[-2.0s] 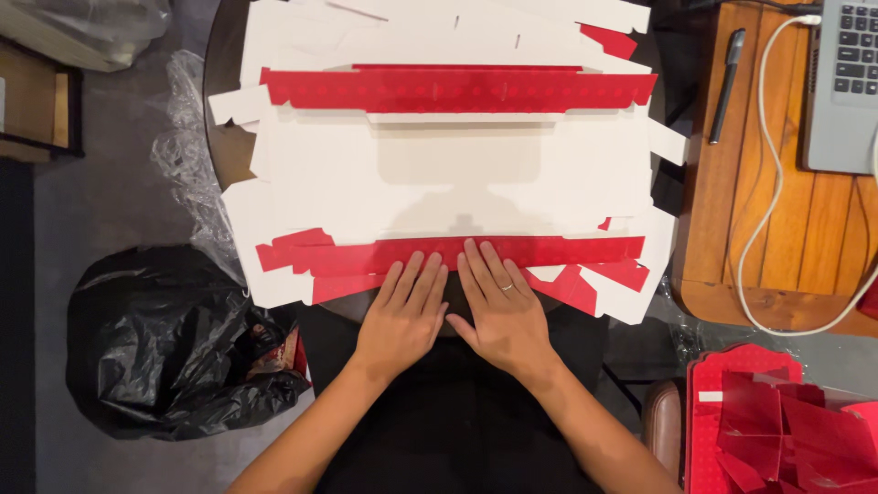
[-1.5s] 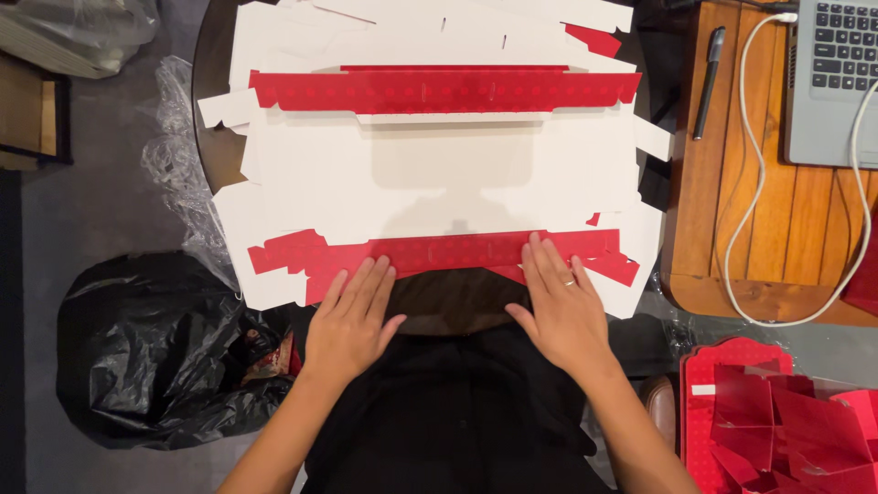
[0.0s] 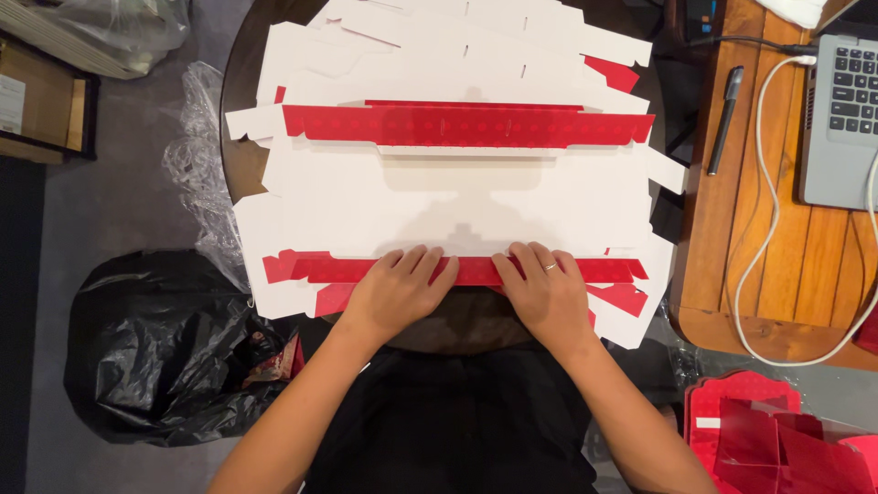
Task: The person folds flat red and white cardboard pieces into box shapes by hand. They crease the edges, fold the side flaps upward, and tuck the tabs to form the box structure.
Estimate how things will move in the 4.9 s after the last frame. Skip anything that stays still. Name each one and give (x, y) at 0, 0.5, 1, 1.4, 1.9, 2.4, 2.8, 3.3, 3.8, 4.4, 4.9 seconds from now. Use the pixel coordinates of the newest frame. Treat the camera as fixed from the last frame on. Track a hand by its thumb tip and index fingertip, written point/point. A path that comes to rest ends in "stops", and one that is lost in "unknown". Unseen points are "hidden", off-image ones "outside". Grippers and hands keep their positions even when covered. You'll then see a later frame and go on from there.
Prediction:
left hand: (431, 280)/(448, 257) (440, 278)/(447, 256) (454, 274)/(440, 265) (439, 270)/(440, 267) (462, 302)/(461, 236) (452, 290)/(446, 239) (457, 286)/(450, 232) (456, 265)/(448, 227) (441, 272)/(451, 243) (439, 282)/(452, 260) (448, 267)/(454, 252)
right hand: (508, 273)/(503, 253) (509, 279)/(506, 259) (501, 274)/(508, 262) (501, 271)/(511, 260) (489, 298)/(500, 234) (487, 290)/(493, 233) (488, 285)/(496, 224) (510, 267)/(494, 249) (510, 260)/(493, 240) (501, 278)/(496, 256) (487, 267)/(495, 255)

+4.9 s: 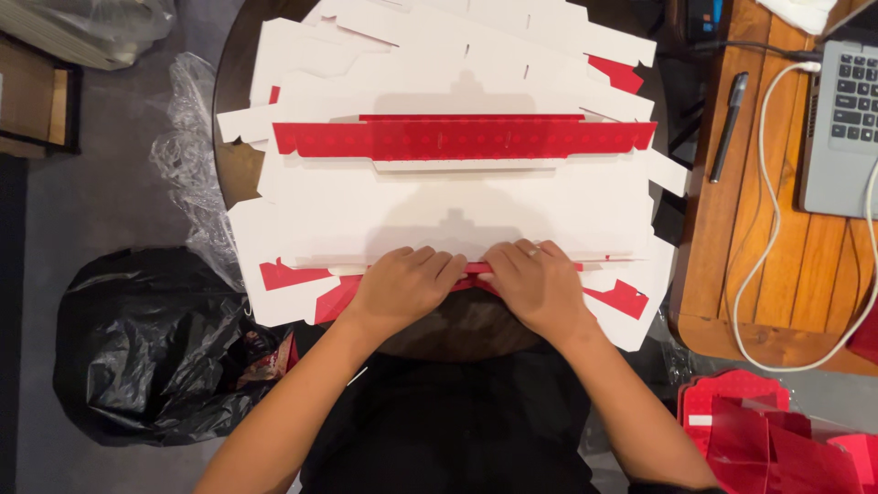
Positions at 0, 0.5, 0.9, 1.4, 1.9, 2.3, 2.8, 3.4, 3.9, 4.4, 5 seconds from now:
red and white cardboard box blank: (462, 204) (452, 204) (456, 201) (459, 197) (462, 196) (458, 196) (480, 210) (495, 237) (500, 238) (498, 263) (494, 267)
left hand: (446, 274)/(453, 259) (440, 275)/(438, 270) (425, 271)/(425, 267) (441, 267)/(430, 262) (438, 265)/(423, 258) (436, 270)/(418, 259) (440, 123)/(451, 113) (417, 223)/(420, 158) (442, 130)/(450, 87) (486, 115)/(477, 109) (478, 125)/(487, 91)
right hand: (486, 274)/(494, 262) (502, 271)/(509, 263) (509, 269)/(508, 258) (504, 271)/(519, 262) (515, 264)/(525, 255) (520, 270)/(526, 253) (541, 265)/(539, 255) (572, 177)/(570, 172) (570, 168)/(592, 110) (554, 124)/(552, 114) (543, 138)/(541, 120)

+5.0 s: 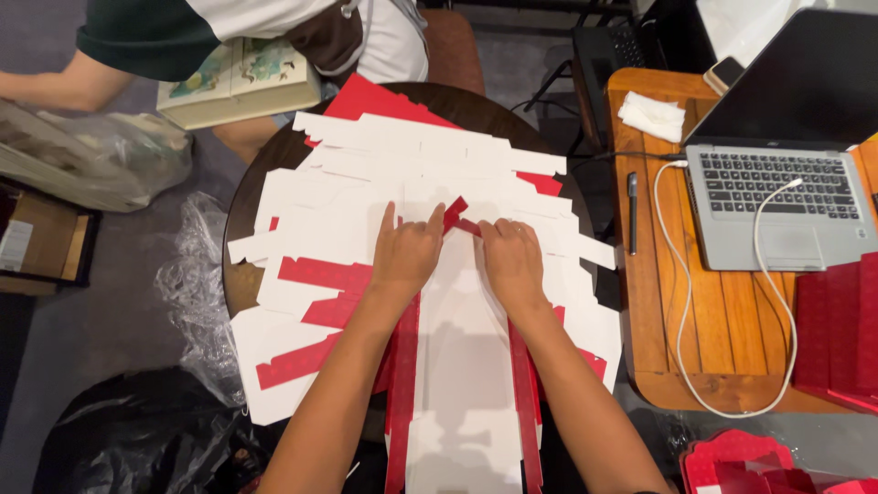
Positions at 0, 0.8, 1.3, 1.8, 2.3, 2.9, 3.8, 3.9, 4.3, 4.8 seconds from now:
left hand: (434, 232)/(439, 206) (429, 238)/(451, 204) (428, 244)/(451, 212) (428, 239)/(454, 207) (428, 245)/(455, 207) (430, 242)/(453, 214) (439, 234)/(449, 222) (444, 234)/(451, 223) (435, 233)/(427, 197) (422, 253)/(396, 215)
right hand: (486, 238)/(482, 225) (474, 239)/(475, 233) (478, 242)/(479, 237) (480, 239)/(477, 234) (478, 243)/(477, 237) (473, 235)/(476, 234) (471, 234)/(466, 205) (473, 235)/(463, 209) stops

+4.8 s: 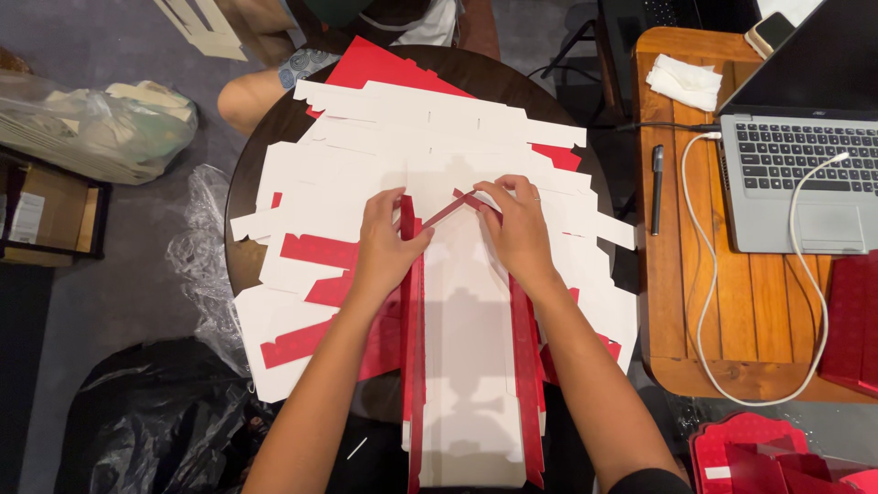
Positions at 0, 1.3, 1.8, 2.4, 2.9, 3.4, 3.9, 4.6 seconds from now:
left hand: (429, 230)/(402, 189) (406, 265)/(394, 238) (411, 262)/(405, 246) (418, 249)/(404, 248) (420, 231)/(408, 233) (430, 254)/(406, 233) (407, 252)/(402, 233) (401, 249)/(398, 238)
right hand: (480, 213)/(476, 187) (544, 274)/(560, 241) (551, 269)/(562, 249) (533, 260)/(542, 246) (526, 238)/(531, 231) (528, 239)/(534, 235) (522, 240)/(535, 232) (517, 239)/(524, 239)

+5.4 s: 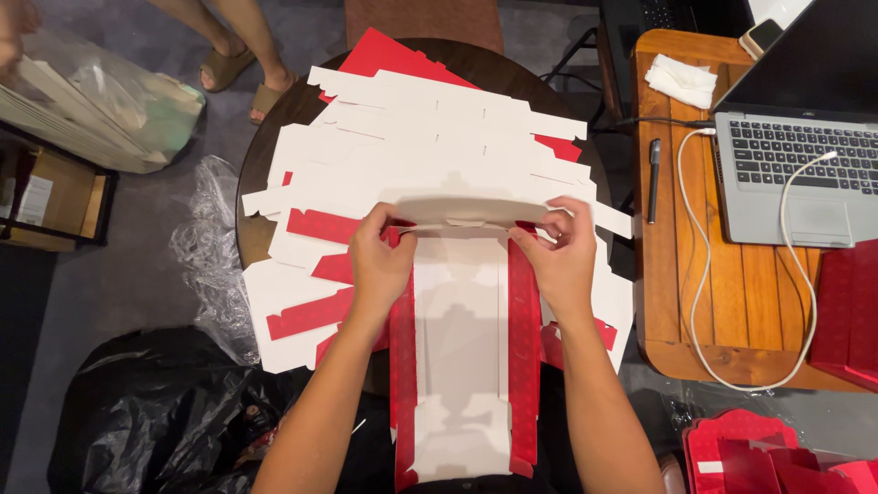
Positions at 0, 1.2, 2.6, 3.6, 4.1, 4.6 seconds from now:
left hand: (407, 234)/(406, 215) (415, 202)/(420, 187) (400, 242)/(410, 215) (399, 242)/(425, 207) (395, 245)/(422, 231) (434, 248)/(426, 230)
right hand: (515, 232)/(539, 224) (529, 206)/(522, 193) (516, 249)/(514, 210) (519, 253)/(522, 208) (528, 262)/(508, 234) (520, 248)/(508, 231)

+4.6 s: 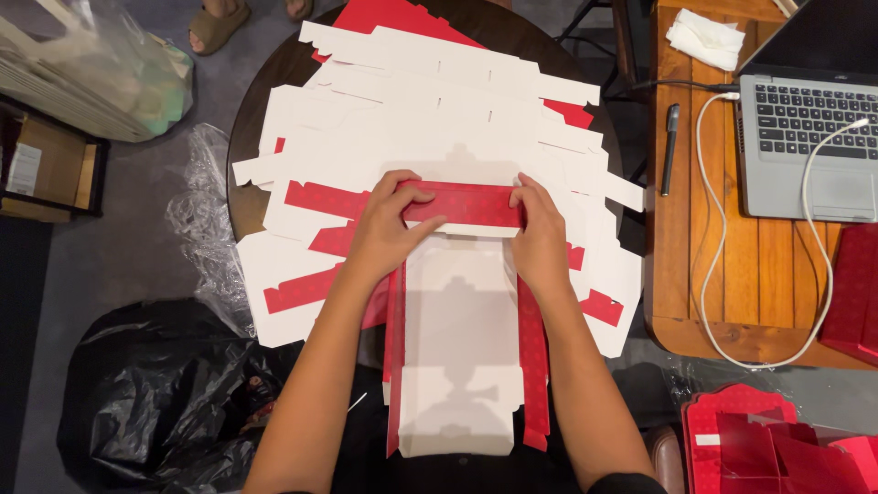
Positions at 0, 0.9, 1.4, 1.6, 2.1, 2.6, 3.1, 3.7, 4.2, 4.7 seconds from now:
left hand: (436, 220)/(428, 200) (443, 206)/(438, 186) (444, 205)/(440, 183) (453, 210)/(442, 184) (454, 209)/(444, 190) (432, 194)/(437, 196) (438, 190)/(441, 190) (460, 202)/(445, 183) (452, 186)/(447, 184) (459, 202)/(445, 182)
right hand: (527, 220)/(514, 202) (487, 207)/(490, 181) (487, 207)/(490, 180) (487, 207)/(490, 179) (485, 214)/(489, 181) (491, 199)/(494, 194) (486, 192)/(488, 193) (475, 196)/(486, 186) (479, 194)/(485, 188) (474, 209)/(479, 188)

